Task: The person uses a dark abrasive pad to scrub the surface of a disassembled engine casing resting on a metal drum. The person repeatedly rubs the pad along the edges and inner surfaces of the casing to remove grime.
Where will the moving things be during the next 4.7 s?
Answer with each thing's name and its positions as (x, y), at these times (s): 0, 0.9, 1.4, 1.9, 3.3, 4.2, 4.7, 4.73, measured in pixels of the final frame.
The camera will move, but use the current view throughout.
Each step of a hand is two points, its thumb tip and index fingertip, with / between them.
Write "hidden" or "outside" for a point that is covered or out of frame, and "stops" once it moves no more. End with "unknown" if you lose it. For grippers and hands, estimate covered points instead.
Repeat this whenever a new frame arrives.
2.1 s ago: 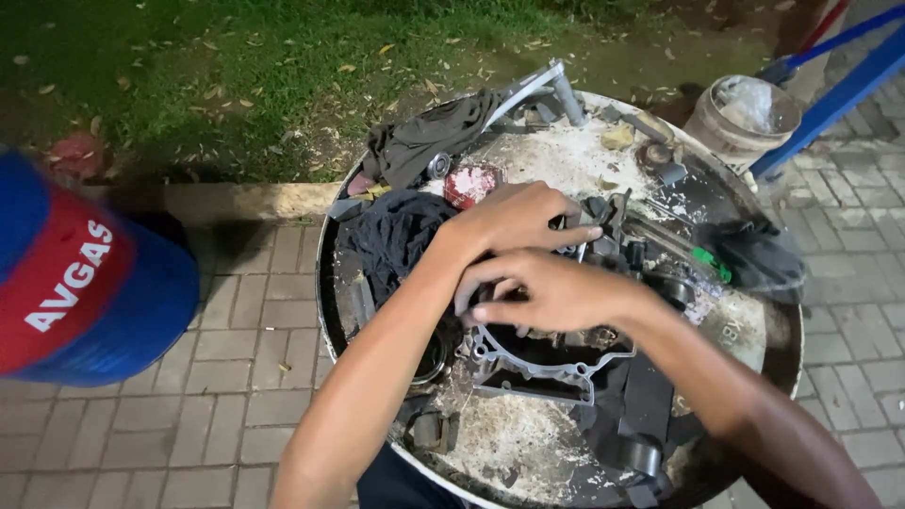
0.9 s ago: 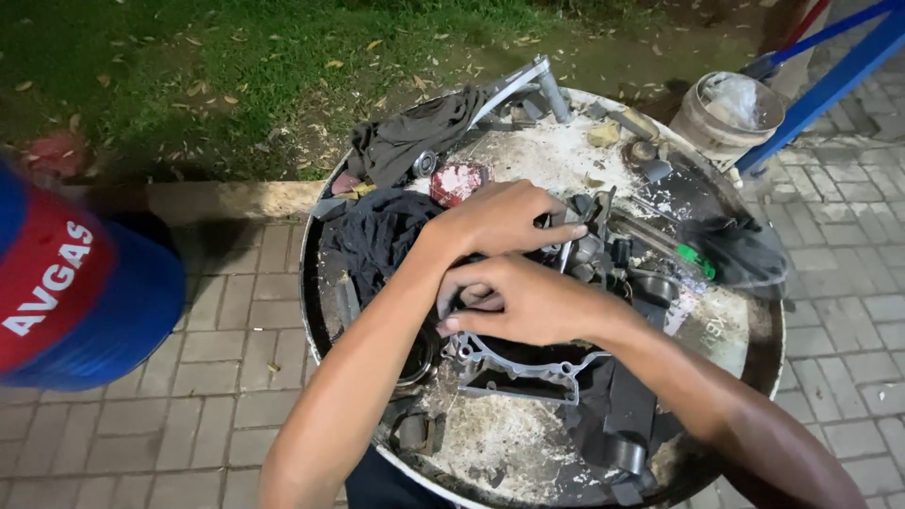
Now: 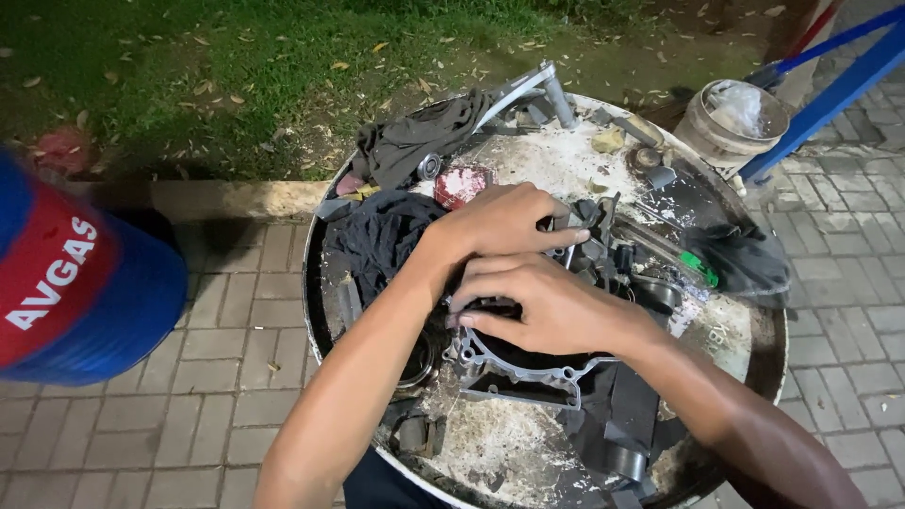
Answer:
dark abrasive pad: (452, 318) (457, 318) (448, 327) (459, 323) (465, 301) (456, 308) stops
right hand: (465, 321)/(453, 318) (477, 325)/(457, 325) (462, 332)/(439, 331) (479, 326)/(459, 326) (468, 315)/(467, 316) (462, 317)/(458, 316) stops

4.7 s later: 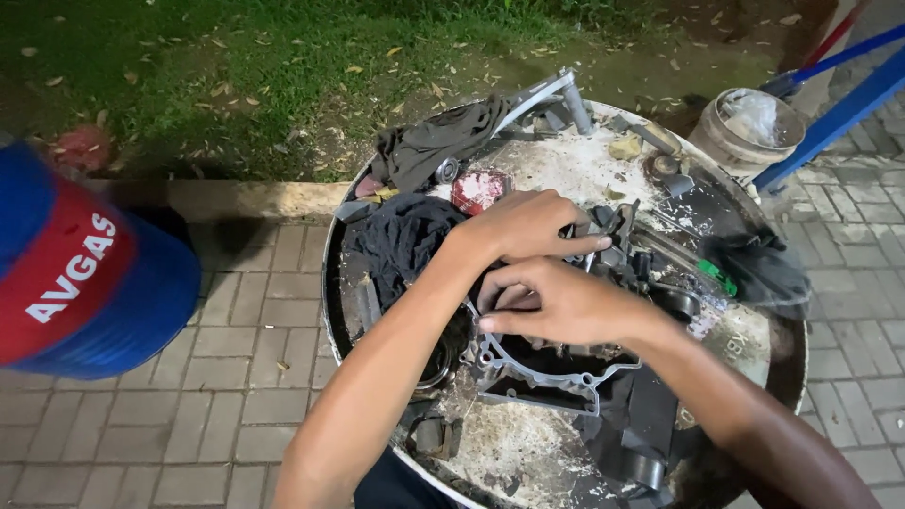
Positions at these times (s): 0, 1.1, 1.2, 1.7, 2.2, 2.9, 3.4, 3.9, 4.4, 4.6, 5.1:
dark abrasive pad: (481, 314) (478, 313) (473, 313) (475, 310) (474, 313) (484, 341) (482, 333) (483, 333) (479, 334) (476, 323) (477, 331)
right hand: (477, 322)/(472, 317) (480, 322)/(480, 324) (472, 324)/(473, 321) (483, 322)/(489, 329) (485, 323)/(468, 305) (506, 343)/(492, 350) (503, 334)/(493, 339) (496, 334)/(474, 338) (495, 337)/(472, 339) (493, 327)/(472, 327) (490, 333)/(457, 320)

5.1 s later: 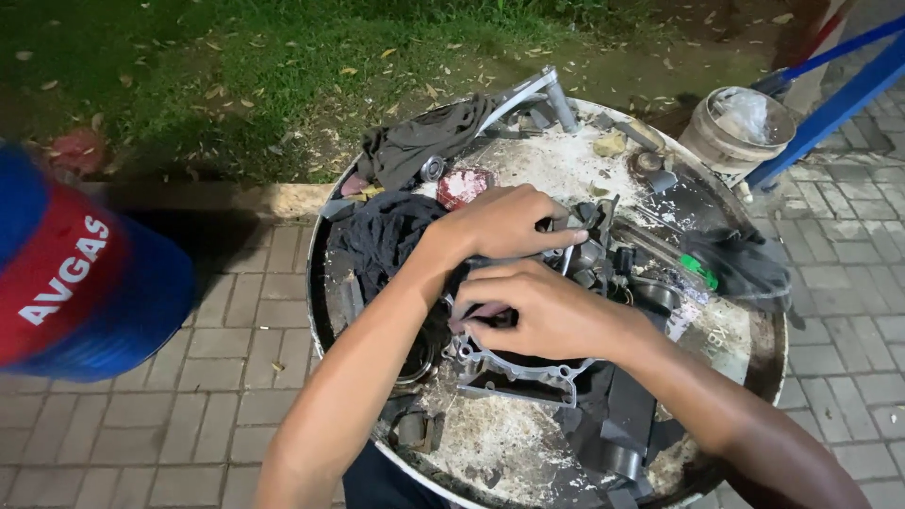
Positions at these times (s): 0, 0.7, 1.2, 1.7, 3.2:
dark abrasive pad: (457, 325) (454, 301) (467, 336) (454, 314) (463, 313)
right hand: (470, 328)/(437, 315) (468, 313)/(439, 296) (484, 336)/(444, 321) (467, 324)/(435, 301) (469, 327)/(465, 317)

